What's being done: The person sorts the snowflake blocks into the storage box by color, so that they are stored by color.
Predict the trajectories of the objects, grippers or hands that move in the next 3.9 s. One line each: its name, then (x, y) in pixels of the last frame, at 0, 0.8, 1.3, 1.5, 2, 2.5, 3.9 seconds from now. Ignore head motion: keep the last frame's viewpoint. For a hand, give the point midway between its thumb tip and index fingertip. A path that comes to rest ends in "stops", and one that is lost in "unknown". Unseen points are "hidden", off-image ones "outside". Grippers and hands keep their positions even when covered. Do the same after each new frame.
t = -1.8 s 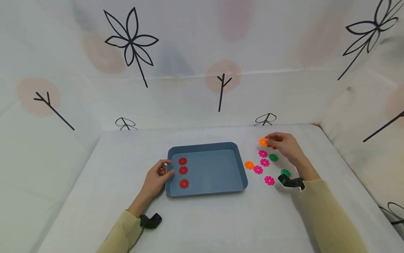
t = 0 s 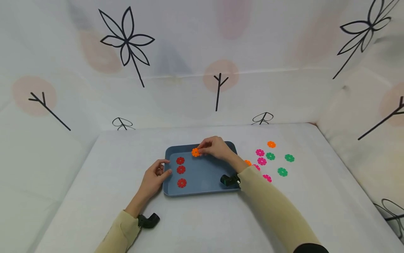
right hand: (204, 151) (204, 155) (203, 156) (203, 156) (203, 155) (204, 154) (258, 137)

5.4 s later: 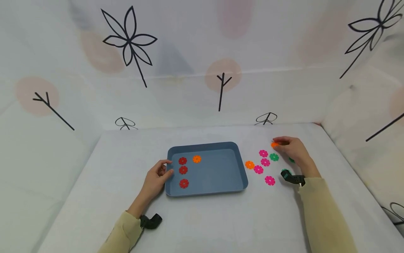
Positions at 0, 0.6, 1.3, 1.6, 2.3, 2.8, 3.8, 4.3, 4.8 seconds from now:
orange snowflake block: (275, 144) (277, 146) (277, 145) (277, 144) (276, 139) (264, 133) (229, 140) (211, 150) (201, 159)
right hand: (281, 144) (281, 145) (285, 143) (286, 139) (286, 136) (273, 130) (235, 138) (218, 148) (208, 157)

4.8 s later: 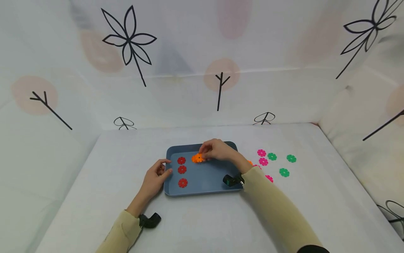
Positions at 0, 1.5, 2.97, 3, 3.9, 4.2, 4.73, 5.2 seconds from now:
orange snowflake block: (199, 158) (197, 167) stops
right hand: (207, 156) (204, 165) (224, 146) (226, 145) (252, 164) (252, 166) (253, 165) (255, 162)

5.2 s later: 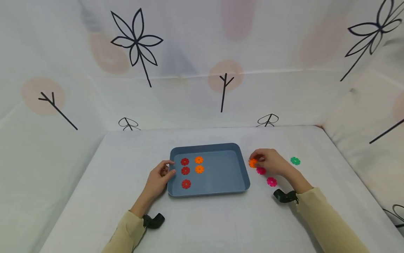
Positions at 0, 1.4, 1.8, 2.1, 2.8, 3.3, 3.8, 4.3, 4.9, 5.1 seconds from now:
orange snowflake block: (253, 163) (233, 151) (218, 154) (210, 158) (201, 173) (202, 178) (201, 178) stops
right hand: (259, 163) (242, 149) (225, 153) (216, 157) (206, 172) (208, 175) stops

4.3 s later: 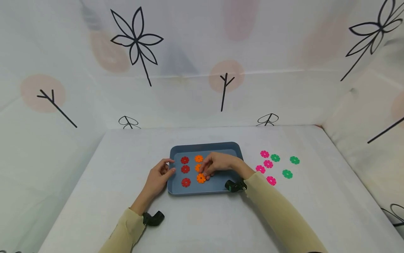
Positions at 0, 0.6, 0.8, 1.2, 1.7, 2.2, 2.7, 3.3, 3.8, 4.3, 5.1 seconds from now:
right hand: (208, 175) (208, 176) (208, 175) (210, 167) (234, 151) (265, 147) (287, 152) (299, 159) (300, 158) (300, 159) (302, 151)

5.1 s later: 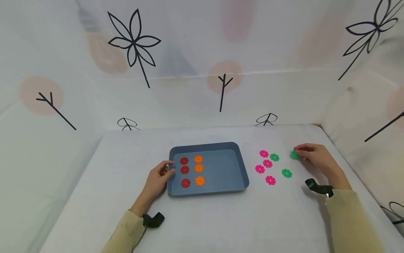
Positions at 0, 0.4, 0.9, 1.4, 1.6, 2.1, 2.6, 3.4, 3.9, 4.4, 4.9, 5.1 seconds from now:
green snowflake block: (295, 155) (288, 152) (267, 150) (245, 149) (237, 148) (223, 149) (213, 152) (213, 156) (212, 157) stops
right hand: (301, 150) (294, 148) (275, 148) (253, 147) (245, 146) (230, 147) (220, 150) (220, 155) stops

